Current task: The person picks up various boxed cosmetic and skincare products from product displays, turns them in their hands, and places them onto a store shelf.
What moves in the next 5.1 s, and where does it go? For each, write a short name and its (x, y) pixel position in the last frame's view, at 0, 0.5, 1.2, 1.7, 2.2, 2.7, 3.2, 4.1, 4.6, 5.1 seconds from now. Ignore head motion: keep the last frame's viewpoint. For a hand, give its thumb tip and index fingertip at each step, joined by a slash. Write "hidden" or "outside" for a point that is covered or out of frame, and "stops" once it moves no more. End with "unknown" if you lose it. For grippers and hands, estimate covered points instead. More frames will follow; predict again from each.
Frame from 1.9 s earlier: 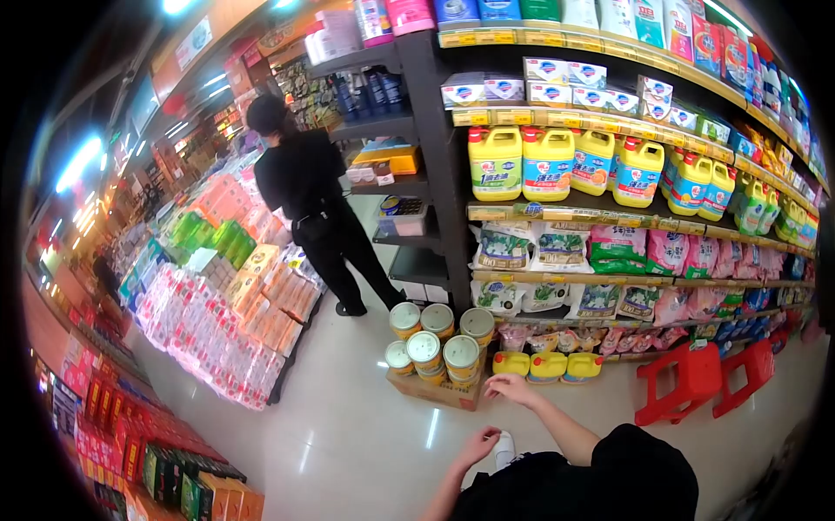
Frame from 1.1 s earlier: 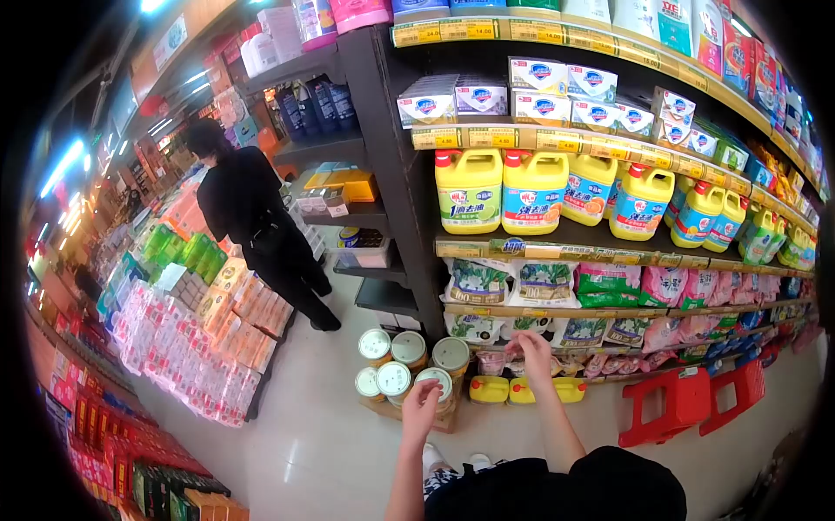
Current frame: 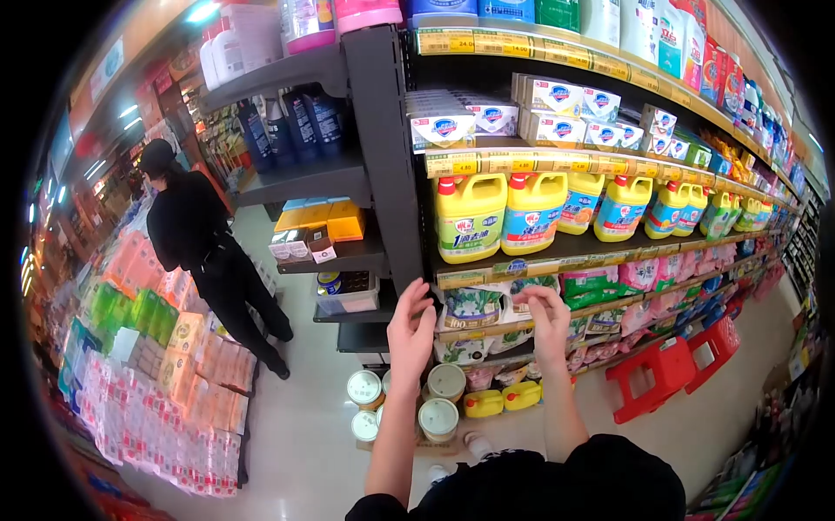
white Safeguard soap box: (444, 130) (444, 130) (441, 120) (435, 140) (348, 461) outside hidden hidden hidden hidden
left hand: (431, 310)/(418, 280) (431, 205)/(404, 160) (439, 159)/(406, 130) (439, 208)/(402, 170) (401, 512)/(355, 500) outside unknown
right hand: (531, 300)/(525, 294) (492, 178)/(495, 153) (465, 145)/(485, 114) (486, 165)/(494, 128) (403, 445)/(370, 415) outside unknown

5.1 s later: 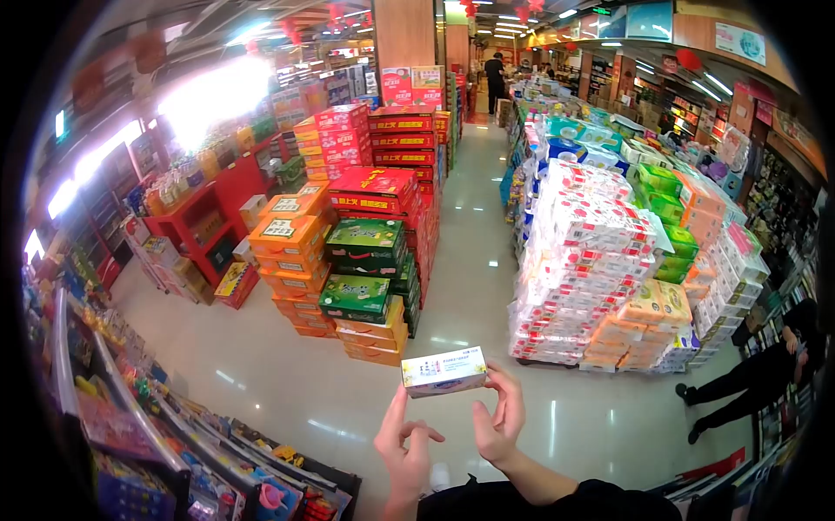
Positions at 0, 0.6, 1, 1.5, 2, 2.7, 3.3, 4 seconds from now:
white Safeguard soap box: (444, 371) (408, 332) (410, 288) (438, 243) (450, 225) (436, 186) (408, 170) (403, 168)
left hand: (416, 429)/(403, 388) (379, 376)/(371, 337) (385, 328)/(379, 294) (418, 276)/(411, 249) (438, 254)/(430, 231) (421, 206)/(415, 188) (392, 184)/(388, 171) (388, 183)/(385, 169)
right hand: (476, 405)/(491, 373) (431, 361)/(443, 334) (433, 308)/(443, 283) (459, 255)/(469, 235) (473, 233)/(480, 215) (451, 191)/(458, 177) (419, 174)/(426, 162) (412, 173)/(418, 162)

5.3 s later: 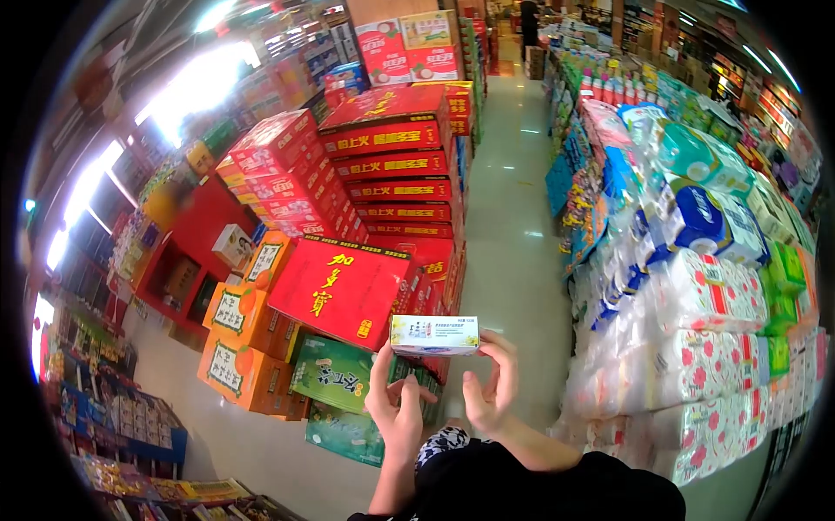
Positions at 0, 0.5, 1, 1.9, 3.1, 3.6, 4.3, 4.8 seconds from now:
white Safeguard soap box: (434, 335) (349, 269) (313, 239) (309, 239) hidden hidden hidden hidden
left hand: (408, 379)/(386, 342) (331, 288)/(323, 271) (302, 249)/(298, 242) (297, 250)/(291, 243) (612, 432)/(614, 428) (655, 471)/(663, 469) (698, 518)/(705, 514) (721, 502)/(726, 497)
right hand: (469, 372)/(482, 346) (375, 298)/(372, 272) (327, 262)/(324, 238) (345, 258)/(341, 236) (654, 453)/(663, 445) (677, 492)/(683, 488) (725, 520)/(729, 516) unknown

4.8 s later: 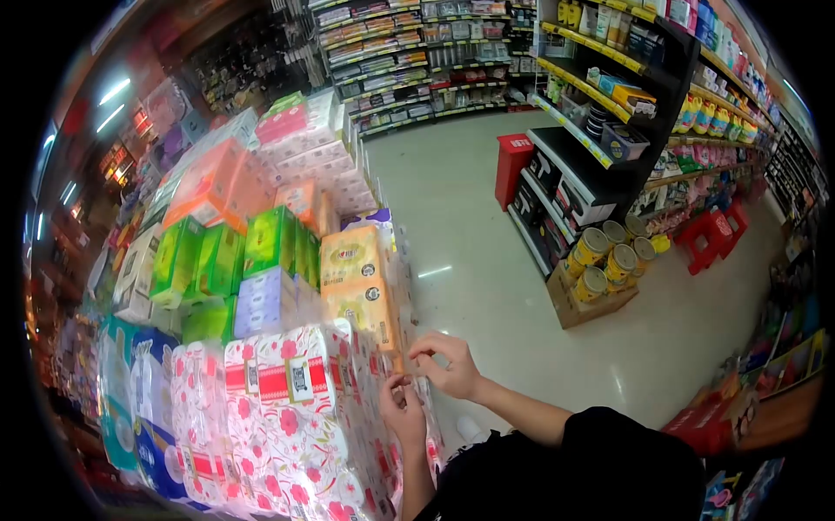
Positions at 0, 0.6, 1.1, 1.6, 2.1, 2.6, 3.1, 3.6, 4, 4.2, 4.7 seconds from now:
left hand: (407, 387)/(401, 377) (401, 325)/(395, 316) (425, 256)/(420, 250) (422, 232)/(418, 227) (405, 188)/(403, 185) (367, 172)/(366, 170) (361, 161)/(359, 159) (374, 133)/(372, 131) (358, 130)/(355, 129) (342, 129)/(338, 128) (312, 119)/(302, 121)
right hand: (421, 353)/(414, 353) (407, 280)/(400, 279) (432, 205)/(427, 204) (433, 185)/(428, 184) (417, 151)/(413, 150) (389, 130)/(385, 130) (381, 124)/(377, 123) (390, 103)/(387, 103) (376, 104)/(373, 103) (361, 101)/(358, 100) (321, 101)/(315, 96)

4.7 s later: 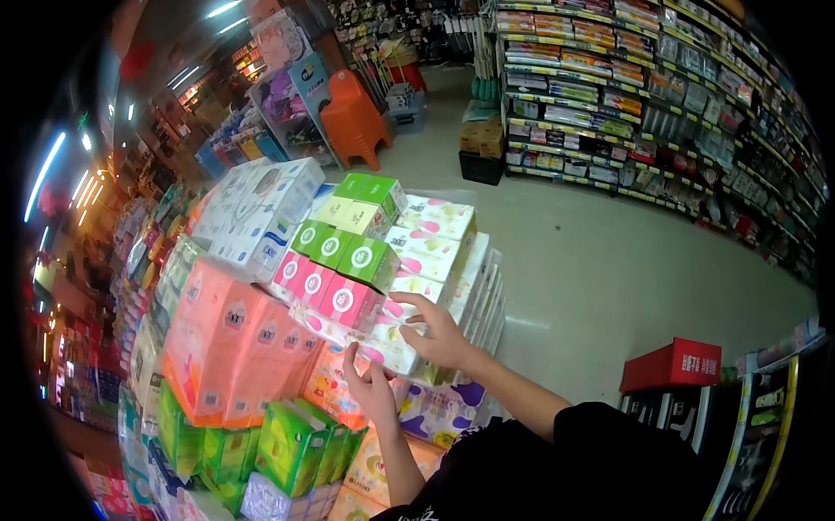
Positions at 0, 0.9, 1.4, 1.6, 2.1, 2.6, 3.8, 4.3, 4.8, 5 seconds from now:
small pink carton with white round logo: (350, 302) (380, 289) (526, 195) (578, 176) (639, 163) (655, 141) (681, 113) (678, 100) (665, 106) (667, 116)
left hand: (372, 360)/(352, 344) (391, 320)/(364, 305) (539, 223)/(515, 189) (591, 202)/(572, 165) (645, 183)/(632, 143) (652, 154)/(646, 124) (673, 118)/(672, 101) (673, 106)/(671, 89) (659, 111)/(657, 95) (659, 122)/(659, 104)
right hand: (404, 329)/(395, 295) (427, 297)/(406, 264) (571, 208)/(569, 169) (618, 191)/(619, 158) (660, 171)/(672, 147) (663, 145)/(680, 132) (680, 113)/(697, 109) (679, 101)/(694, 95) (665, 106)/(681, 102) (667, 115)/(684, 111)

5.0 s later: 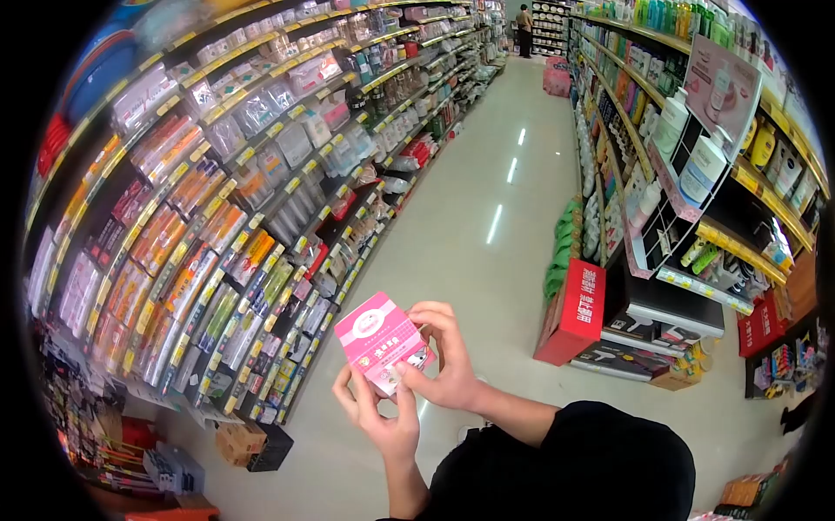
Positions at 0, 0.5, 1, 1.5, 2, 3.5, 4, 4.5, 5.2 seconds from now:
small pink carton with white round logo: (384, 343) (373, 388) (373, 501) outside hidden hidden hidden hidden hidden
left hand: (400, 381)/(356, 354) (402, 419)/(342, 406) (420, 510)/outside outside unknown
right hand: (398, 364)/(411, 316) (395, 405)/(398, 352) (405, 504)/(373, 466) outside unknown

